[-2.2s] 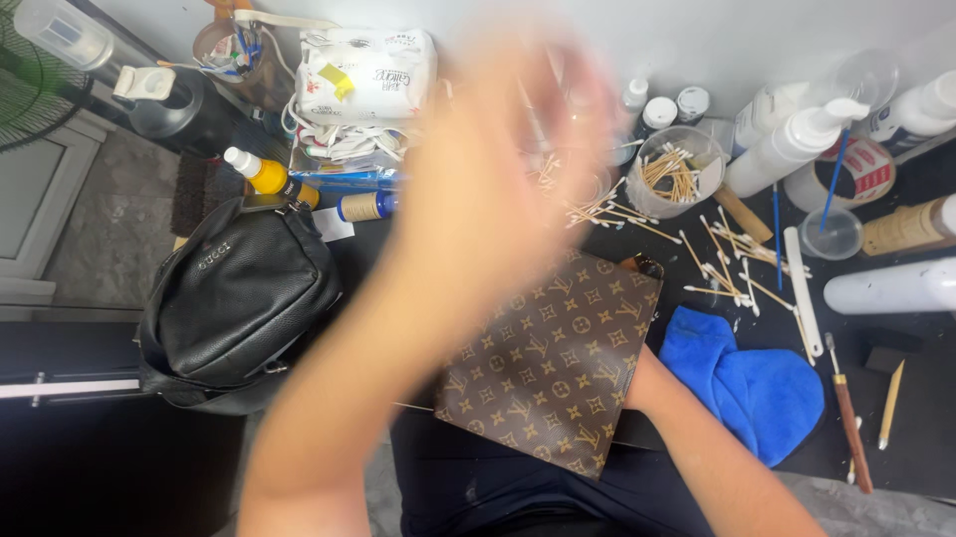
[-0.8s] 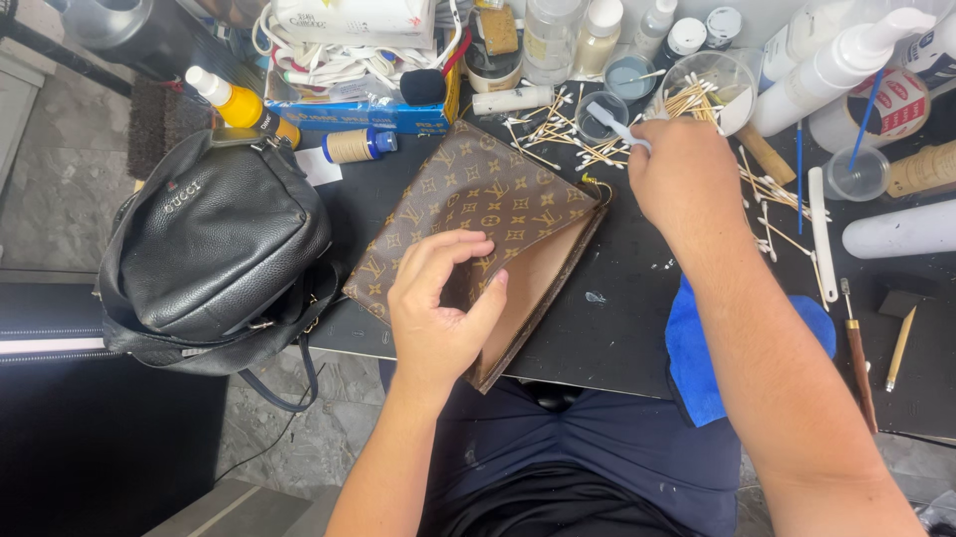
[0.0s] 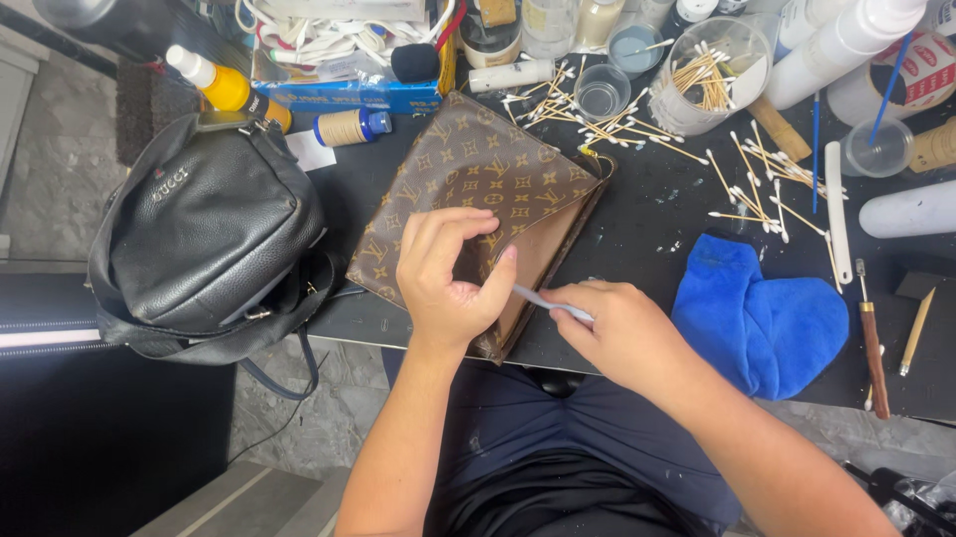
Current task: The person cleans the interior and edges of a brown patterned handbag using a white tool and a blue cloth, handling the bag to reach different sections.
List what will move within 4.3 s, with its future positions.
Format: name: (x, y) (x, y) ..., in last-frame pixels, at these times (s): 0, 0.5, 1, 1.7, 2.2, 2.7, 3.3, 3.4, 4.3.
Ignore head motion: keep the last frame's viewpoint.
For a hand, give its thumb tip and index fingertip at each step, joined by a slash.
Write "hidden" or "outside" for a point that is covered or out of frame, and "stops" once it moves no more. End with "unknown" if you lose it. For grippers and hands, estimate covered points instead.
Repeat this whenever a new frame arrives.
brown monogram pouch: (481, 221) (476, 215) (487, 214) (482, 211) (483, 207) (483, 197) (512, 276) (503, 285) (478, 266)
white toothbrush: (560, 307) (586, 295) hidden hidden hidden hidden hidden hidden (632, 225)
left hand: (510, 250)/(490, 229) (515, 255)/(500, 233) (521, 251)/(510, 240) (476, 229)/(468, 220) (471, 221)/(460, 211) (495, 233)/(477, 235) (493, 210)/(490, 180) (490, 183)/(489, 149) (506, 254)/(500, 207)
right hand: (562, 315)/(553, 292) (579, 309)/(571, 284) (578, 230)/(575, 215) (501, 264)/(494, 255) (495, 240)/(488, 230) (545, 209)/(545, 201) (523, 234)/(504, 223) (512, 254)/(499, 231) (648, 235)/(632, 211)

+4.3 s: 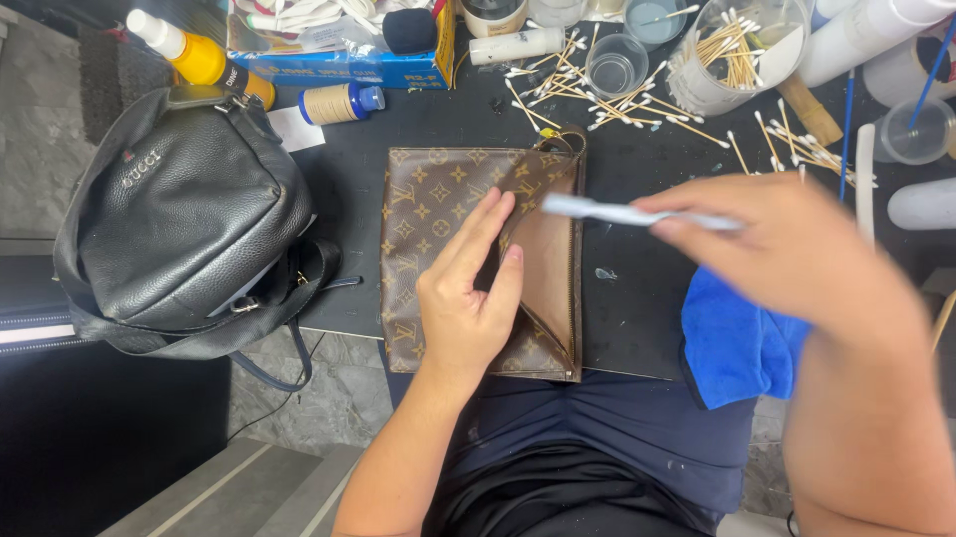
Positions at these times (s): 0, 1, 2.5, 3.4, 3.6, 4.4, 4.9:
brown monogram pouch: (482, 263) (488, 267) (485, 256) (506, 212) (509, 219) (512, 214) (520, 206)
white toothbrush: (645, 218) (660, 108) (613, 331) hidden hidden hidden hidden
left hand: (512, 249)/(507, 199) (511, 256)/(494, 223) (524, 257)/(509, 226) (549, 248)/(536, 251) (554, 263)/(537, 270) (453, 299)/(354, 196) (523, 344)/(465, 260)
right hand: (663, 228)/(645, 202) (675, 112)/(667, 107) (605, 338)/(586, 327) (530, 263)/(525, 253) (527, 252)/(520, 238) (538, 191)/(508, 190) (536, 191)/(515, 188)

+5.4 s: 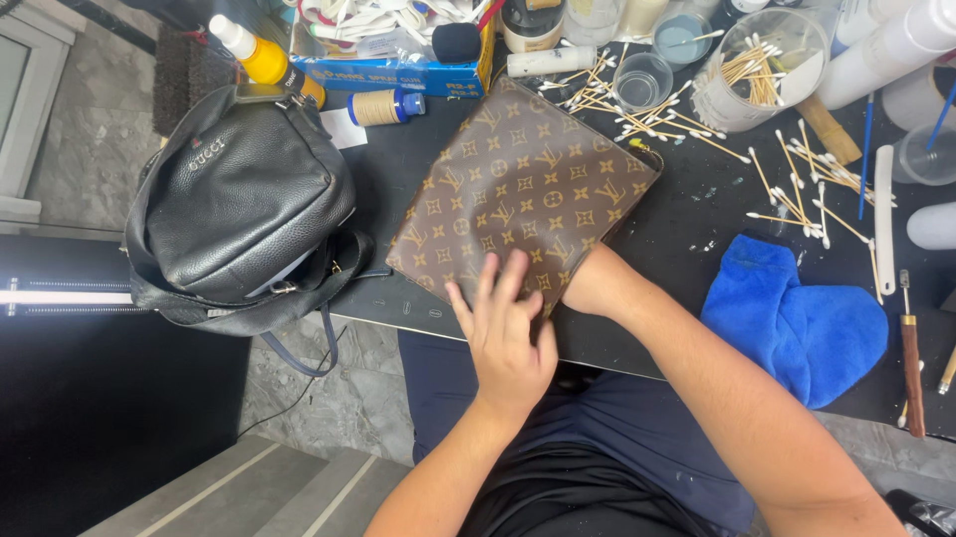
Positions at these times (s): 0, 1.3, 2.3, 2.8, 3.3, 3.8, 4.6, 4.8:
brown monogram pouch: (523, 201) (497, 200) (506, 212) (534, 222) (513, 243) stops
white toothbrush: hidden (551, 273) (625, 235) (666, 233) (711, 230) (761, 227) (706, 134) (719, 162)
left hand: (543, 316)/(533, 302) (458, 259)/(458, 263) (515, 271)/(527, 227) (552, 283)/(565, 242) (541, 296)/(550, 249) (531, 299)/(540, 251) (551, 291)/(549, 251) (552, 285)/(547, 248)
right hand: (527, 270)/(519, 249) (553, 277)/(551, 271) (616, 260)/(611, 241) (543, 241)/(541, 231) (542, 300)/(544, 294) (764, 246)/(754, 219) (714, 144)/(712, 131) (741, 185)/(727, 170)

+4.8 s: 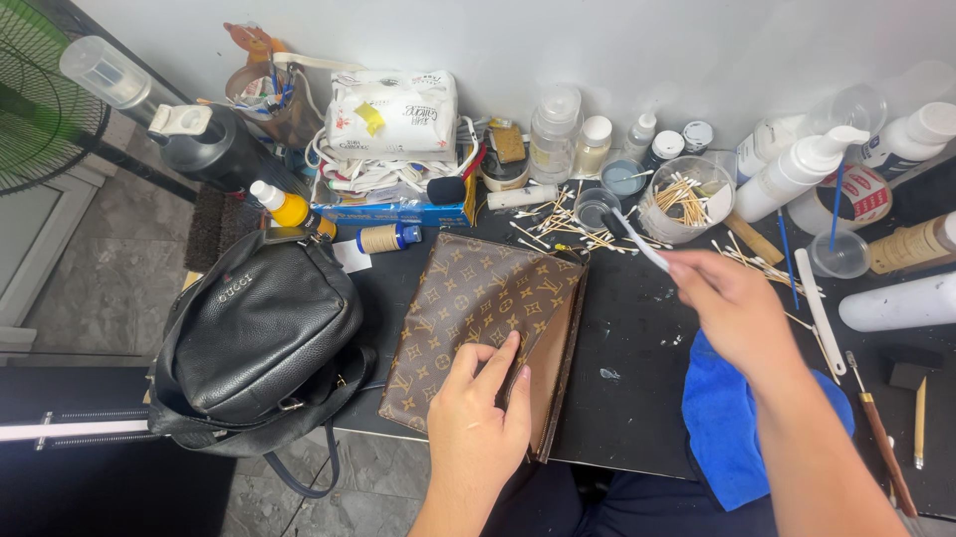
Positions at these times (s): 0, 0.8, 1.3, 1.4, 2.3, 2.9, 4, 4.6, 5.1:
brown monogram pouch: (484, 340) (487, 337) (495, 336) (488, 334) (476, 333) (483, 319) (483, 328) stops
white toothbrush: (654, 257) hidden hidden hidden (552, 409) hidden (598, 307) (644, 237) (623, 231)
left hand: (524, 372)/(517, 338) (525, 377)/(524, 340) (529, 384)/(532, 343) (525, 384)/(529, 342) (508, 377)/(514, 334) (500, 368)/(509, 329) (497, 367)/(504, 334) (485, 357)/(482, 323) (477, 354)/(472, 320)
right hand: (675, 275)/(662, 262) (555, 336)/(556, 326) (524, 353)/(518, 350) (506, 346)/(495, 342) (558, 410)/(546, 403) (511, 401)/(504, 402) (595, 331)/(588, 315) (651, 243)/(650, 226) (629, 240)/(628, 228)

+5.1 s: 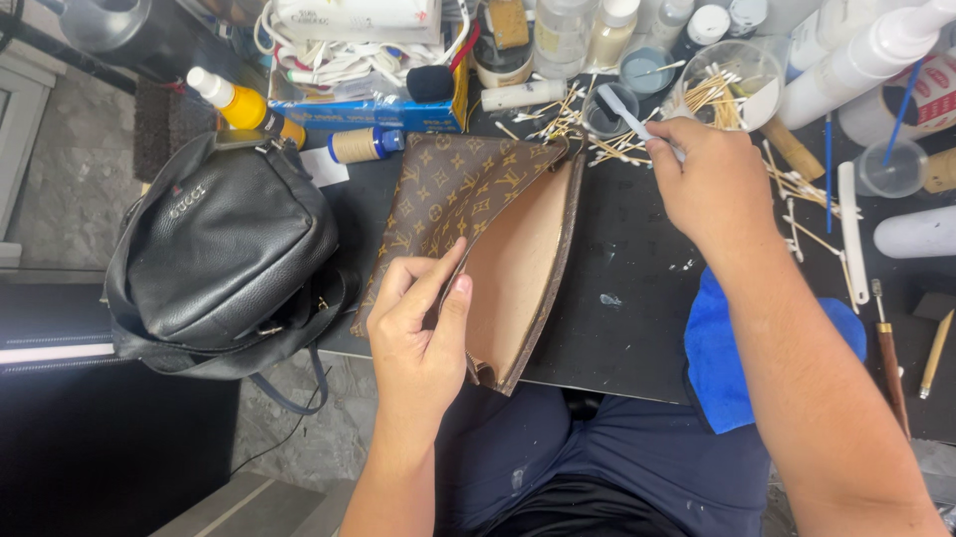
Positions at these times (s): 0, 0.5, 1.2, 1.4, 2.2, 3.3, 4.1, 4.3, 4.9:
brown monogram pouch: (475, 254) (475, 247) (449, 260) (482, 261) (477, 247) stops
white toothbrush: (645, 134) (665, 213) hidden hidden (593, 250) (542, 339) (720, 224) (702, 200) (695, 211)
left hand: (464, 282)/(458, 244) (474, 272)/(467, 231) (495, 291)/(501, 258) (513, 312)/(528, 277) (506, 295)/(513, 257) (505, 299)/(511, 261) (512, 293)/(516, 260) stops
right hand: (652, 145)/(652, 131) (687, 222)/(661, 210) (543, 231)/(541, 224) (541, 234)/(535, 225) (595, 280)/(589, 259) (547, 339)/(541, 330) (741, 249)/(744, 238) (732, 228)/(727, 220) (737, 358)/(773, 297)

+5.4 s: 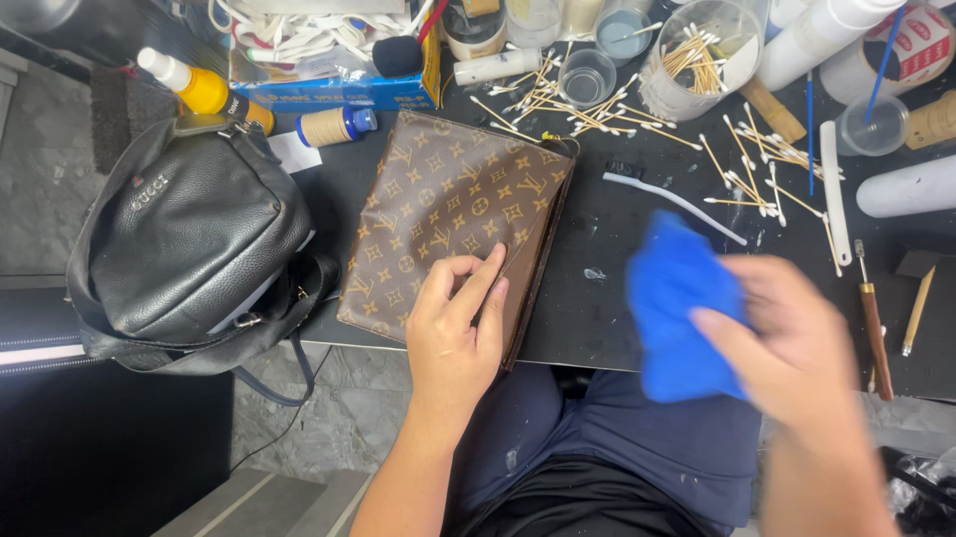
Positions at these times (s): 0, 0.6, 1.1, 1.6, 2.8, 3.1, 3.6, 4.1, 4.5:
brown monogram pouch: (457, 236) (460, 222) (470, 225) (456, 229) (474, 265) (488, 274) (512, 260) (510, 258) (505, 276)
blue cloth: (690, 310) (523, 284) (601, 226) hidden hidden hidden hidden hidden hidden
left hand: (503, 282)/(501, 247) (488, 273)/(487, 247) (503, 277)/(506, 247) (510, 283)/(513, 256) (389, 205)/(364, 149) (410, 212)/(408, 155) (428, 207)/(419, 152) (439, 168)/(439, 124) (424, 154)/(431, 166)
right hand: (696, 317)/(702, 272) (485, 301)/(483, 293) (542, 249)/(530, 220) (486, 239)/(482, 224) (469, 238)/(443, 242) (488, 260)/(462, 263) (485, 256)/(461, 261) (480, 268)/(458, 272) (481, 280)/(461, 285)

